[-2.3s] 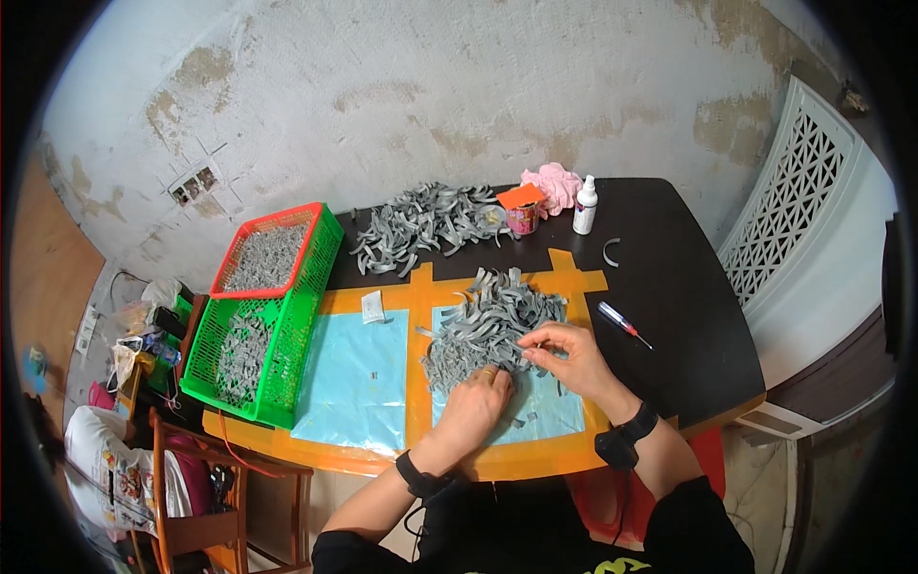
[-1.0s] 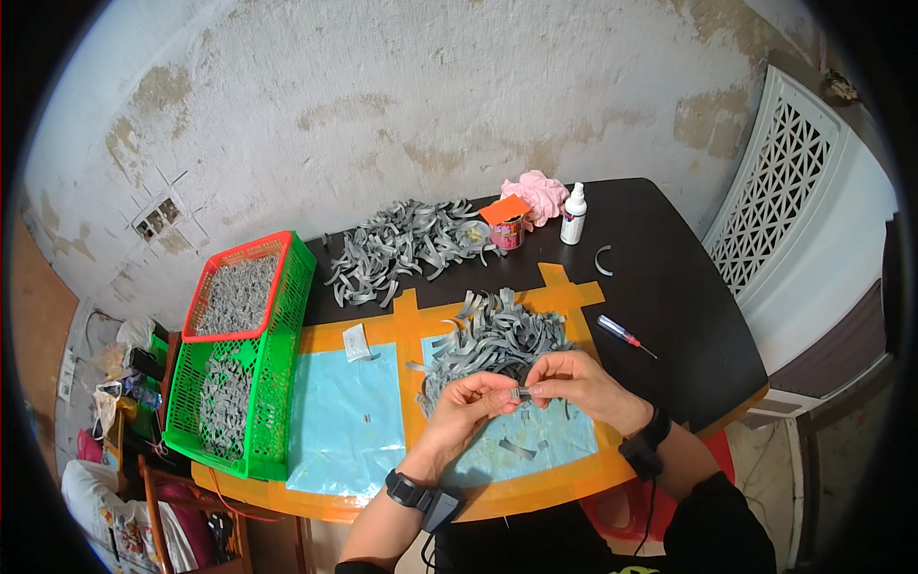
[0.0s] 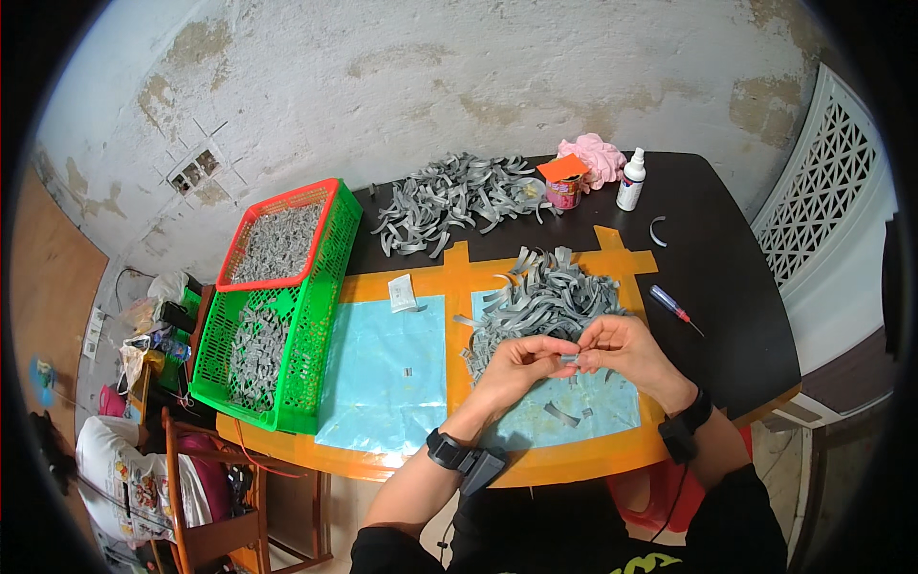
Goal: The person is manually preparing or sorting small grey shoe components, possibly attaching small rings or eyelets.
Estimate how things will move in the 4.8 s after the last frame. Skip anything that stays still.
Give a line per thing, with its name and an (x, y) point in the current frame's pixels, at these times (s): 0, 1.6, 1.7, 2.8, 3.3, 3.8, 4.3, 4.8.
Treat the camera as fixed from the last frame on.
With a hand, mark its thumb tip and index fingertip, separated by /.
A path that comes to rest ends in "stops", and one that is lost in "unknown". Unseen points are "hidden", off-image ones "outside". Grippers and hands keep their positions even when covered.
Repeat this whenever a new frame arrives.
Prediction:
right hand: (585, 358)/(583, 350) (586, 365)/(587, 362) (586, 365)/(587, 363) (582, 371)/(582, 366) (581, 373)/(581, 358) (581, 374)/(584, 356) (586, 372)/(589, 365) (591, 371)/(592, 370)

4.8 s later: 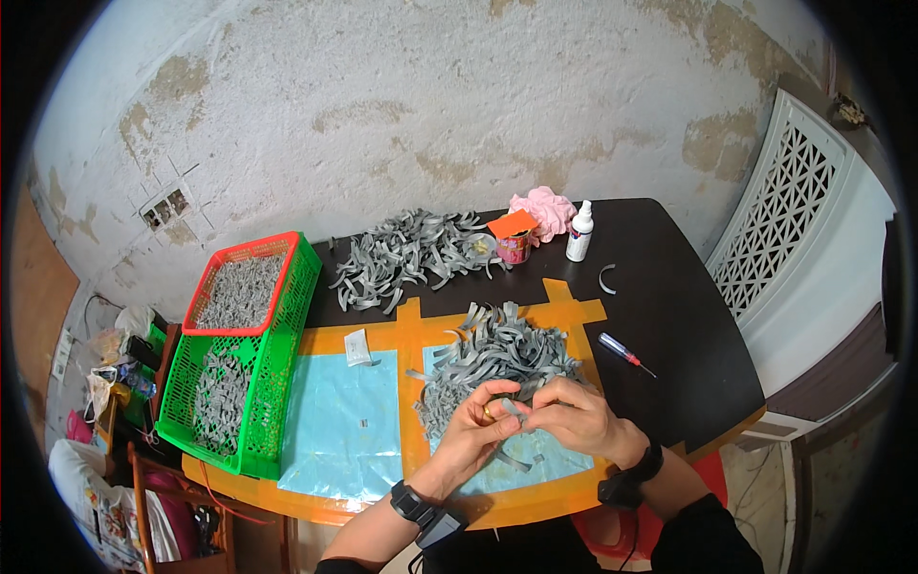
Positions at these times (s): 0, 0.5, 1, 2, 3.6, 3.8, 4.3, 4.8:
grey fabric strip: (514, 410) (515, 413) (511, 422) (521, 422) (526, 413) (521, 416) (533, 403) (540, 403)
left hand: (517, 418)/(519, 387) (519, 425)/(519, 383) (522, 436)/(518, 401) (518, 430)/(514, 409) (524, 420)/(519, 400) (522, 420)/(521, 405) (532, 408)/(531, 394) (532, 405)/(529, 393)
right hand: (540, 419)/(539, 418) (540, 422)/(537, 421) (531, 430)/(534, 428) (538, 441)/(544, 429) (539, 414)/(532, 401) (532, 414)/(523, 396) (541, 406)/(543, 383) (549, 405)/(553, 384)

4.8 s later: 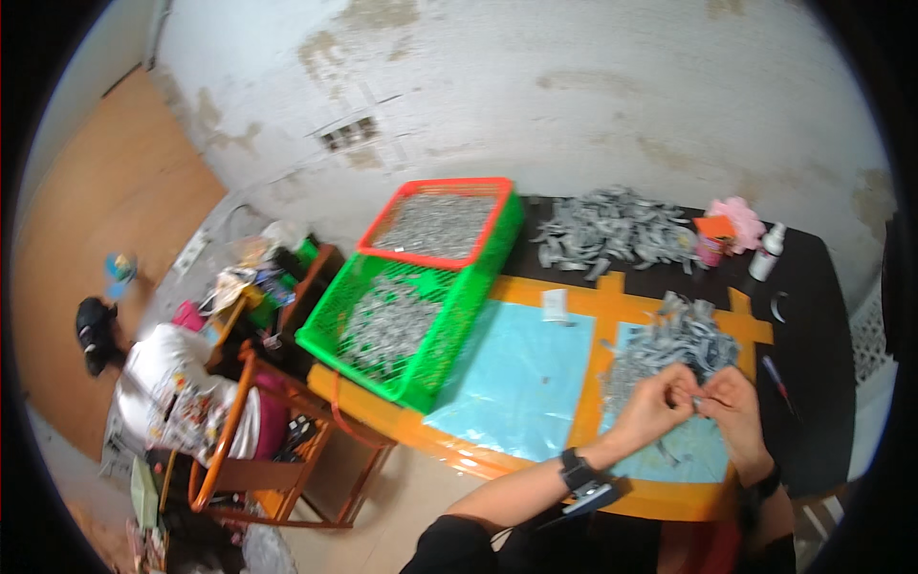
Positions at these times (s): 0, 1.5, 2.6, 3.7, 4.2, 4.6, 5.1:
left hand: (689, 402)/(693, 390) (686, 411)/(692, 397) (688, 412)/(692, 397) (677, 415)/(678, 408) (679, 415)/(677, 404) (676, 403)/(673, 400) (676, 384)/(680, 370)

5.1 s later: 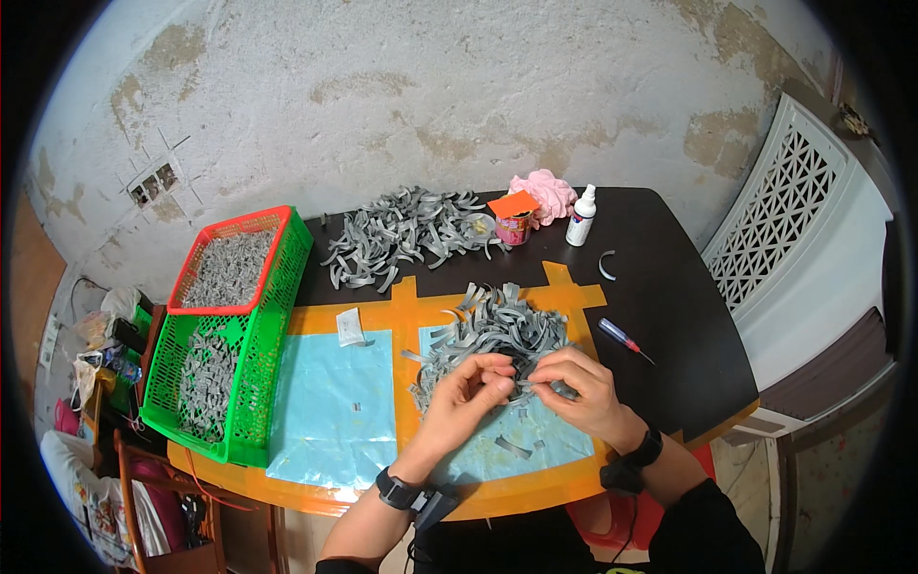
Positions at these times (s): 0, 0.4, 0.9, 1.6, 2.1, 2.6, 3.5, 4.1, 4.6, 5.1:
grey fabric strip: (524, 385) (523, 392) (526, 404) (520, 403) (517, 396) (518, 402) hidden hidden hidden hidden
grey fabric strip: hidden hidden hidden hidden hidden hidden (519, 398) (524, 373) (536, 362) (520, 378)
left hand: (504, 378)/(507, 361) (522, 398)/(523, 387) (525, 406)/(523, 402) (520, 403)/(513, 404) (517, 397)/(514, 393) (521, 398)/(513, 394) (208, 331)/(214, 319) (483, 398)/(474, 383) (495, 392)/(493, 384) (498, 378)/(505, 365)
right hand: (541, 384)/(541, 375) (537, 393)/(537, 384) (532, 408)/(531, 395) (530, 405)/(536, 397) (528, 399)/(526, 383) (525, 405)/(543, 401) (530, 402)/(527, 392) (532, 381)/(529, 376) (543, 369)/(544, 370) (539, 383)/(531, 382)

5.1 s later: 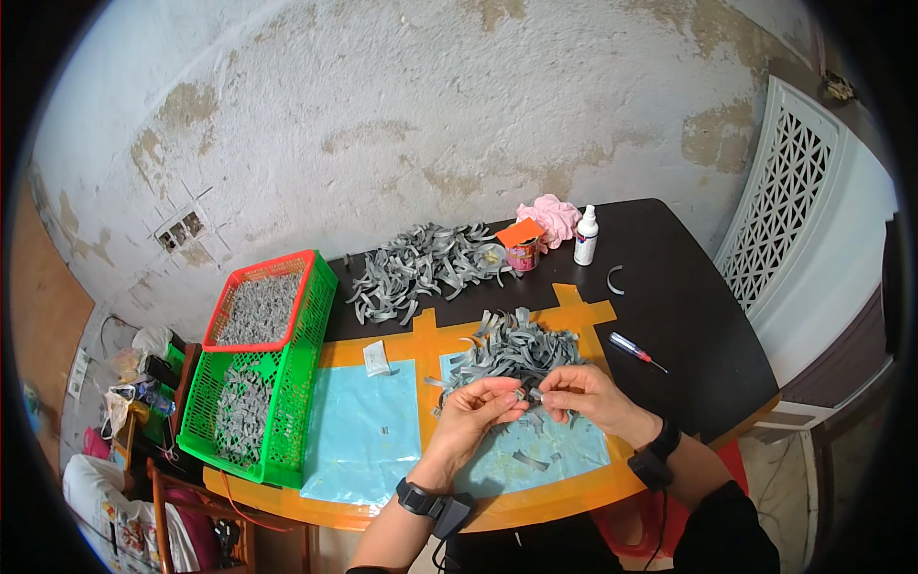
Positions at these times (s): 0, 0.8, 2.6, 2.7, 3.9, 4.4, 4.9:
small grey buckle: (519, 395) (530, 403) hidden hidden (531, 409) stops
left hand: (512, 396)/(519, 384) (526, 408)/(527, 397) (533, 420)/(530, 379) (534, 421)/(530, 379) (529, 405)/(533, 401) stops

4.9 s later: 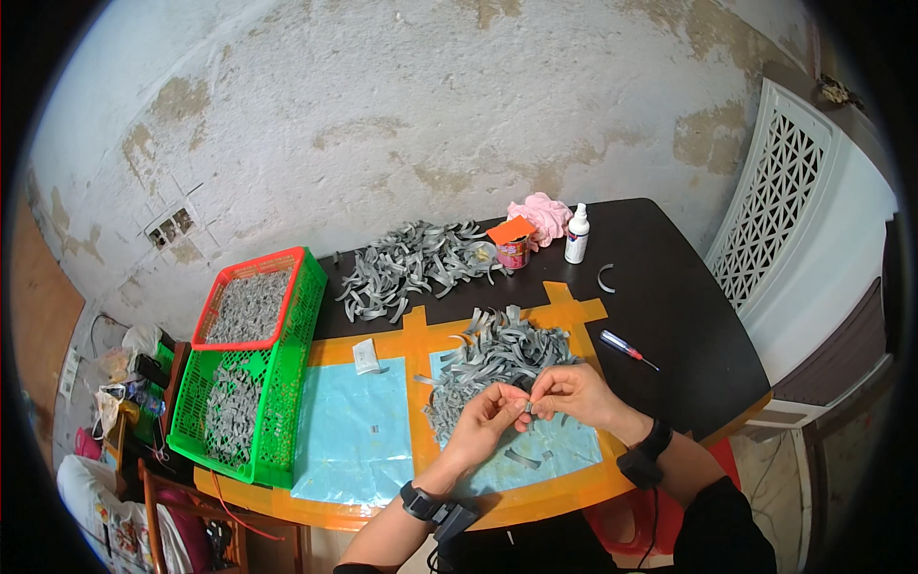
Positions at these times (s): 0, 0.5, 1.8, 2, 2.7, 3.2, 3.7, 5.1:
left hand: (524, 403)/(529, 401) (521, 400)/(529, 400) (514, 396)/(511, 390) (513, 395)/(511, 392) (514, 399)/(512, 393) (516, 407)/(513, 389) (522, 415)/(508, 392) (527, 419)/(511, 374)

